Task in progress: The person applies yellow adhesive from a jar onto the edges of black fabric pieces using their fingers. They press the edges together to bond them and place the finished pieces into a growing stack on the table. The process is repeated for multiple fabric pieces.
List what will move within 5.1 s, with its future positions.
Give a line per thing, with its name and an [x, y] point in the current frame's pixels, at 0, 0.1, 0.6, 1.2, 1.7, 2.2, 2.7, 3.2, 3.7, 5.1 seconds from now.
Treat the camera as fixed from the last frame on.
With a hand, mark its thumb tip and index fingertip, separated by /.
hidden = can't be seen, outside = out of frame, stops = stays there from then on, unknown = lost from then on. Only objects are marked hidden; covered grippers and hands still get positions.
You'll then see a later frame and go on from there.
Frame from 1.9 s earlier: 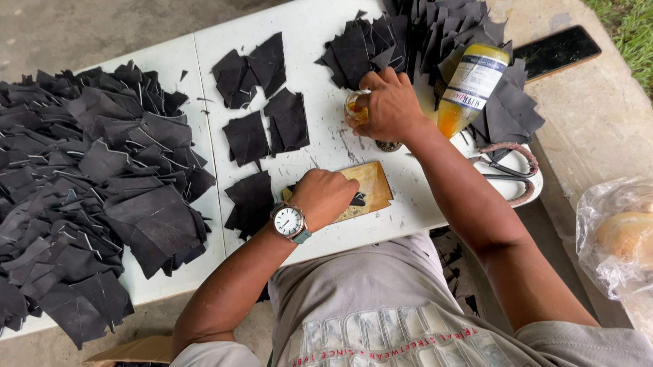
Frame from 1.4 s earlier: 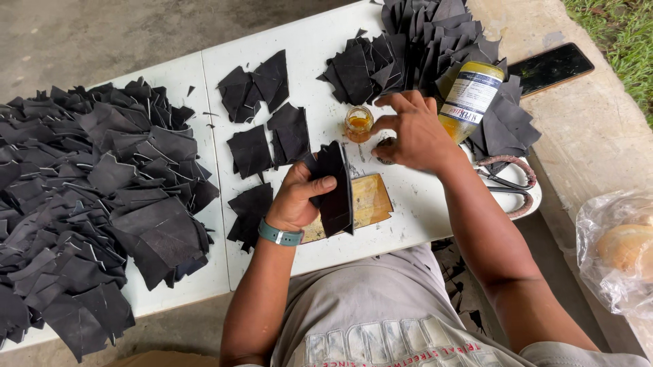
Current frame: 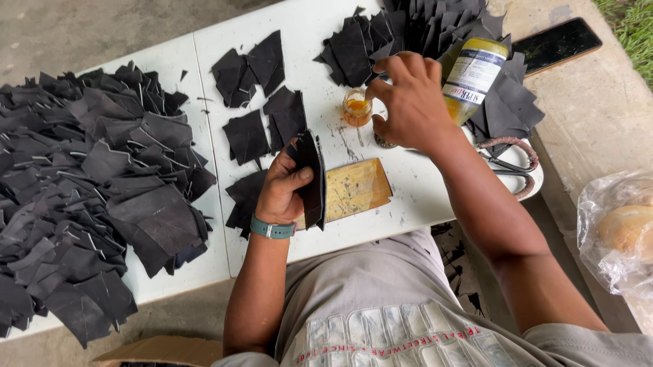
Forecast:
stack of black fabric pieces: [311, 178] [310, 184] [317, 177] [318, 182] [317, 177] [311, 152] [294, 150] [288, 135] [291, 138] [300, 144]
left hand: [309, 174]/[313, 145] [308, 174]/[312, 145] [314, 171]/[320, 149] [316, 172]/[319, 150] [315, 169]/[315, 149] [314, 170]/[307, 139] [299, 162]/[290, 141] [296, 148]/[283, 132] [302, 150]/[285, 129] [307, 159]/[308, 148]
right hand: [375, 127]/[367, 103] [371, 123]/[364, 104] [358, 174]/[343, 146] [344, 192]/[334, 159] [345, 209]/[340, 172] [340, 187]/[349, 128] [360, 128]/[362, 116] [334, 179]/[347, 127] [337, 172]/[358, 121] [345, 218]/[327, 173]

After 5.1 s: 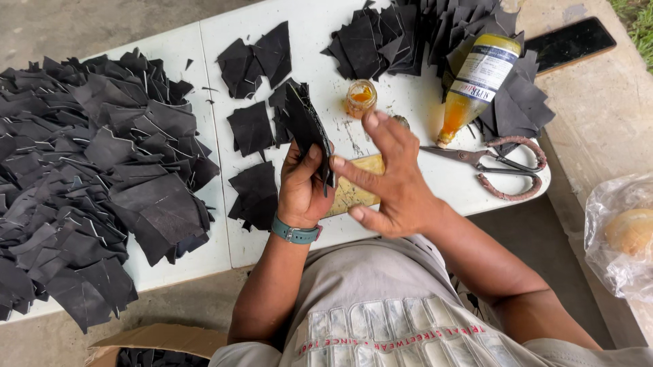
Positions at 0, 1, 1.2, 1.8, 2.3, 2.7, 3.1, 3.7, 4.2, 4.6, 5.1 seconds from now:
stack of black fabric pieces: [308, 133] [306, 140] [316, 149] [300, 142] [303, 144] [299, 136] [302, 131] [312, 135] [326, 168] [329, 173] [234, 143]
left hand: [315, 149]/[316, 137] [316, 155]/[311, 127] [320, 161]/[316, 133] [309, 155]/[294, 125] [315, 154]/[304, 131] [305, 153]/[303, 131] [309, 145]/[308, 124] [317, 149]/[316, 133] [327, 179]/[330, 128] [329, 187]/[331, 133] [242, 154]/[229, 134]
right hand: [353, 210]/[336, 164] [359, 220]/[344, 180] [363, 194]/[346, 143] [382, 214]/[357, 192] [362, 207]/[355, 155] [368, 114]/[368, 92] [362, 120]/[362, 100] [367, 230]/[336, 205] [379, 175]/[355, 145] [379, 153]/[357, 107] [398, 186]/[405, 136]

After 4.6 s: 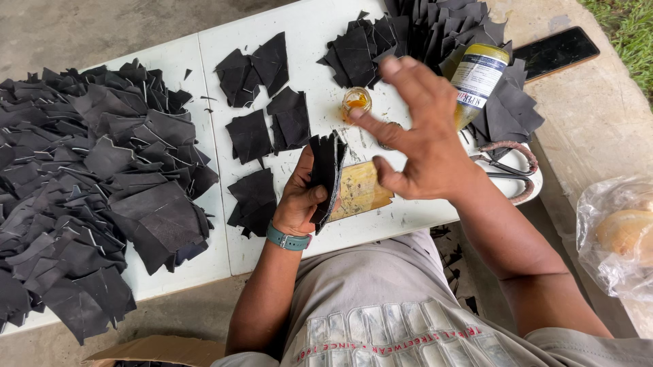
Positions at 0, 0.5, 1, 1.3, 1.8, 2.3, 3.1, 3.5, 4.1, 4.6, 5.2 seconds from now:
stack of black fabric pieces: [326, 177] [233, 149] [275, 165] [285, 174] [300, 173] [288, 169] stops
stack of black fabric pieces: hidden hidden hidden hidden hidden [348, 49] [350, 112] [342, 124] [346, 148] [394, 192] [321, 150]
yellowish wooden board: [352, 191] [352, 191] [333, 193] [359, 199] [402, 191] stops
left hand: [326, 192]/[328, 140] [240, 161]/[227, 142] [276, 172]/[261, 148] [287, 179]/[267, 153] [300, 184]/[276, 166] [284, 171]/[265, 156] [348, 135]/[335, 108] [339, 141]/[331, 113] [351, 150]/[350, 141] [376, 192]/[380, 188] [317, 148]/[316, 139]
right hand: [374, 158]/[353, 114] [393, 190]/[399, 142] [351, 212]/[348, 142] [374, 229]/[360, 152] [398, 94]/[418, 31] [356, 65]/[344, 11] [373, 117]/[392, 63] [379, 164]/[410, 95] [387, 181]/[393, 109] [353, 127]/[353, 104] [376, 125]/[374, 95]

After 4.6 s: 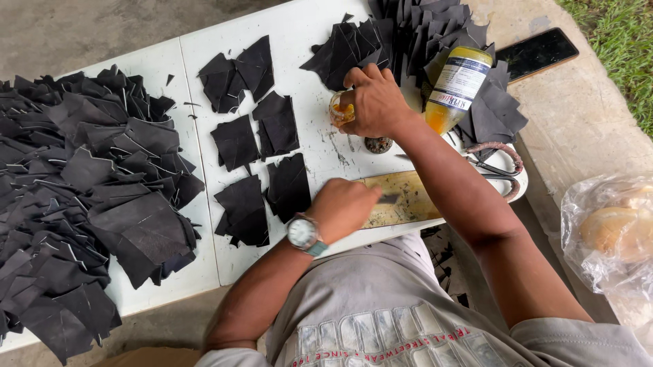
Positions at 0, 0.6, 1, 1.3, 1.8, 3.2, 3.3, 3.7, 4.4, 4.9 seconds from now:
stack of black fabric pieces: [386, 199] [311, 159] [301, 145] [299, 138] [304, 141] [317, 148] [314, 146] [314, 181] [311, 188] [292, 194]
left hand: [368, 200]/[371, 195] [307, 158]/[306, 148] [304, 145]/[271, 121] [269, 141]/[264, 127] [285, 143]/[277, 135] [312, 163]/[268, 123] [325, 168]/[314, 142] [312, 186]/[309, 146] [308, 189]/[309, 153] [288, 191]/[284, 159]
right hand: [343, 134]/[342, 111] [366, 134]/[363, 103] [350, 181]/[365, 126] [344, 165]/[360, 121] [350, 167]/[363, 122] [336, 153]/[351, 102] [335, 150]/[354, 96] [377, 191]/[353, 144] [344, 182]/[335, 135] [346, 130]/[345, 105]

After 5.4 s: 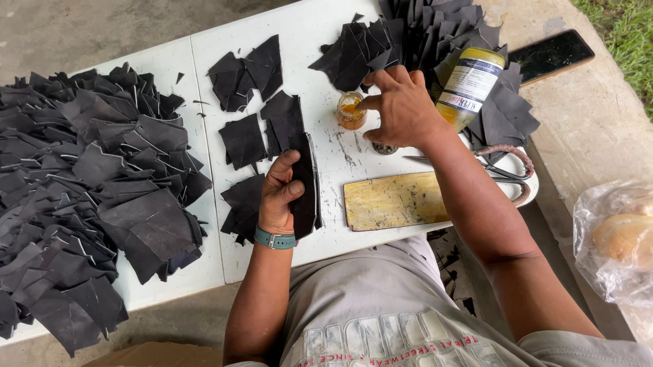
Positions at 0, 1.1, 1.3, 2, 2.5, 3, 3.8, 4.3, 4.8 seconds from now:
stack of black fabric pieces: [305, 187] [318, 176] [320, 177] [303, 175] [308, 166] [310, 171] [312, 169] [315, 172] [312, 174]
left hand: [301, 188]/[297, 155] [314, 177]/[309, 143] [315, 176]/[308, 142] [296, 174]/[289, 143] [300, 164]/[290, 133] [301, 168]/[290, 138] [300, 168]/[288, 139] [306, 172]/[295, 141] [306, 177]/[296, 146]
right hand: [369, 138]/[361, 111] [361, 223]/[344, 189] [355, 221]/[337, 175] [363, 122]/[361, 109] [366, 224]/[334, 190] [364, 238]/[339, 196] [356, 258]/[336, 213] [358, 252]/[340, 205] [355, 245]/[336, 197]

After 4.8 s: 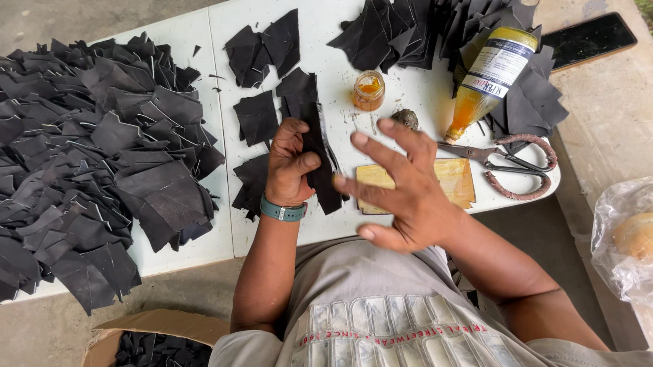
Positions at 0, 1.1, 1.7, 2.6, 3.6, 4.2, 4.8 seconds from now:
stack of black fabric pieces: [321, 159] [317, 153] [331, 174] [331, 173] [319, 163] [314, 77] [308, 18]
left hand: [315, 161]/[306, 130] [306, 151]/[297, 121] [323, 169]/[325, 142] [326, 166]/[325, 140] [313, 158]/[310, 133] [308, 83]/[303, 48] [305, 21]/outside
right hand: [361, 230]/[345, 182] [364, 248]/[346, 205] [359, 205]/[345, 159] [362, 216]/[354, 181] [360, 252]/[343, 215] [371, 42]/outside [364, 31]/outside

